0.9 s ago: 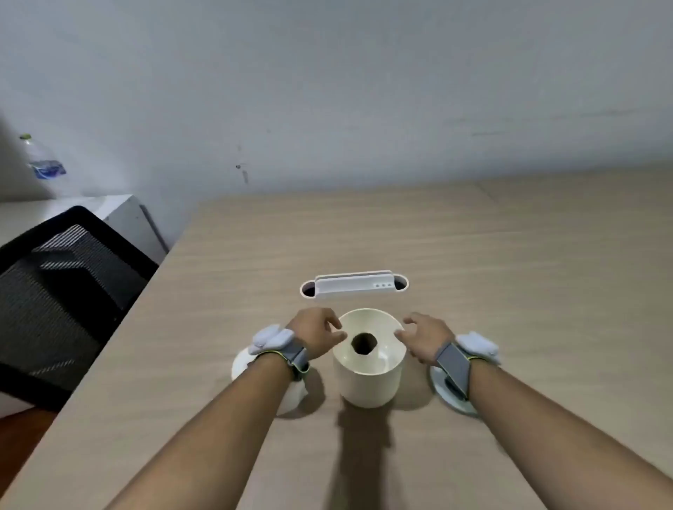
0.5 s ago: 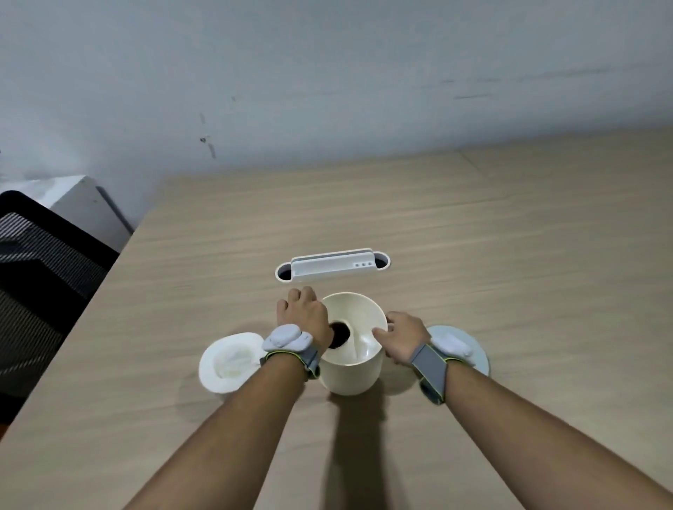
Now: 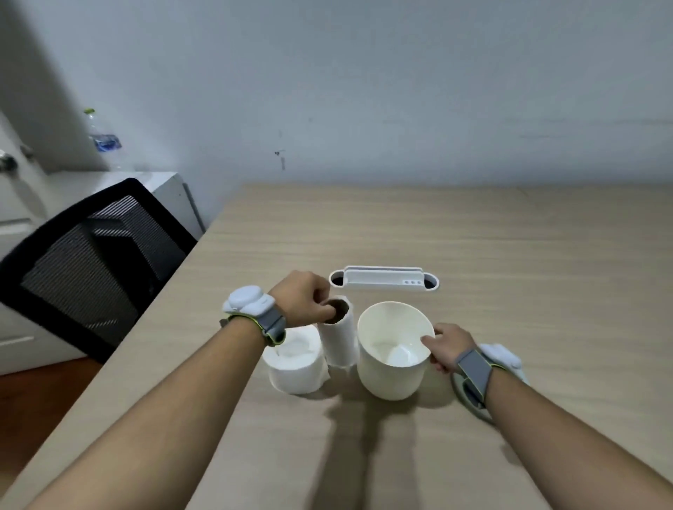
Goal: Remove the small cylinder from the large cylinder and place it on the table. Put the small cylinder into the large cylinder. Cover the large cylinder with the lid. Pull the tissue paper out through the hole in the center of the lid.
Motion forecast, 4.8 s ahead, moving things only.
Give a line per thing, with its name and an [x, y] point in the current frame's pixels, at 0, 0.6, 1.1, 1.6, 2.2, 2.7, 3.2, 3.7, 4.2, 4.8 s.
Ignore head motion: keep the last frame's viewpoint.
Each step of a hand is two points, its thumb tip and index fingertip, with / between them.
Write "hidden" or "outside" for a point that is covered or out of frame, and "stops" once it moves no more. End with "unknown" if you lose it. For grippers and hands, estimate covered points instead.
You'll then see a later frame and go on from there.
paper-wrapped cardboard tube: [339, 333] [332, 401] [332, 401] [332, 401] [332, 401] [332, 401] [332, 401] [332, 401] [332, 401] [323, 380]
white tissue roll: [296, 361] [298, 359] [293, 344] [387, 316] [389, 342] [389, 342] hidden hidden hidden hidden
round gray-blue lid with center hole: [486, 393] [486, 393] [486, 393] [486, 393] [486, 393] [486, 351] [401, 322] [394, 329] stops
left hand: [331, 313]/[318, 313] [292, 328]/[281, 322] [270, 324]/[265, 331] [362, 297]/[357, 303] [355, 318]/[359, 312] [353, 315]/[362, 312] [361, 309]/[362, 305] [370, 331]/[370, 310] [367, 333]/[367, 312] [321, 352]/[319, 351]
right hand: [425, 339]/[422, 343] [424, 344]/[420, 347] [420, 342]/[418, 345] [425, 339]/[419, 338] [467, 342]/[467, 335] [466, 381]/[472, 350] [396, 358]/[389, 324] [406, 343]/[410, 312] stops

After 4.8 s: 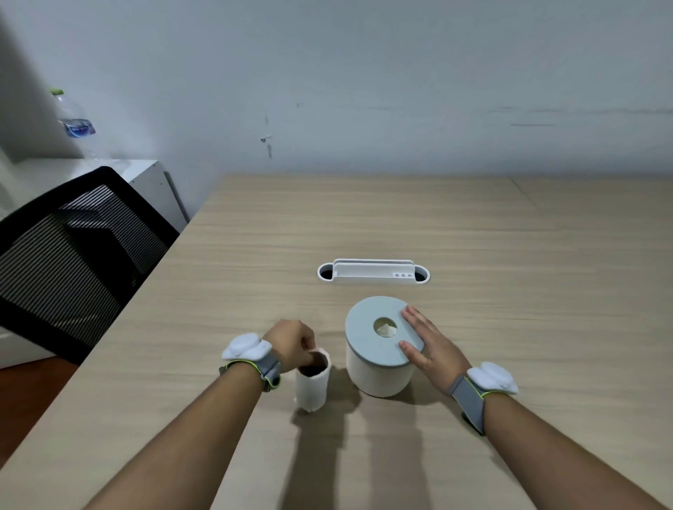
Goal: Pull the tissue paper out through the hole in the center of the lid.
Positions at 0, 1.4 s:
paper-wrapped cardboard tube: [312, 381] [310, 363]
white tissue sheet: [386, 330] [385, 299]
left hand: [310, 350]/[308, 349] [375, 267]/[378, 267]

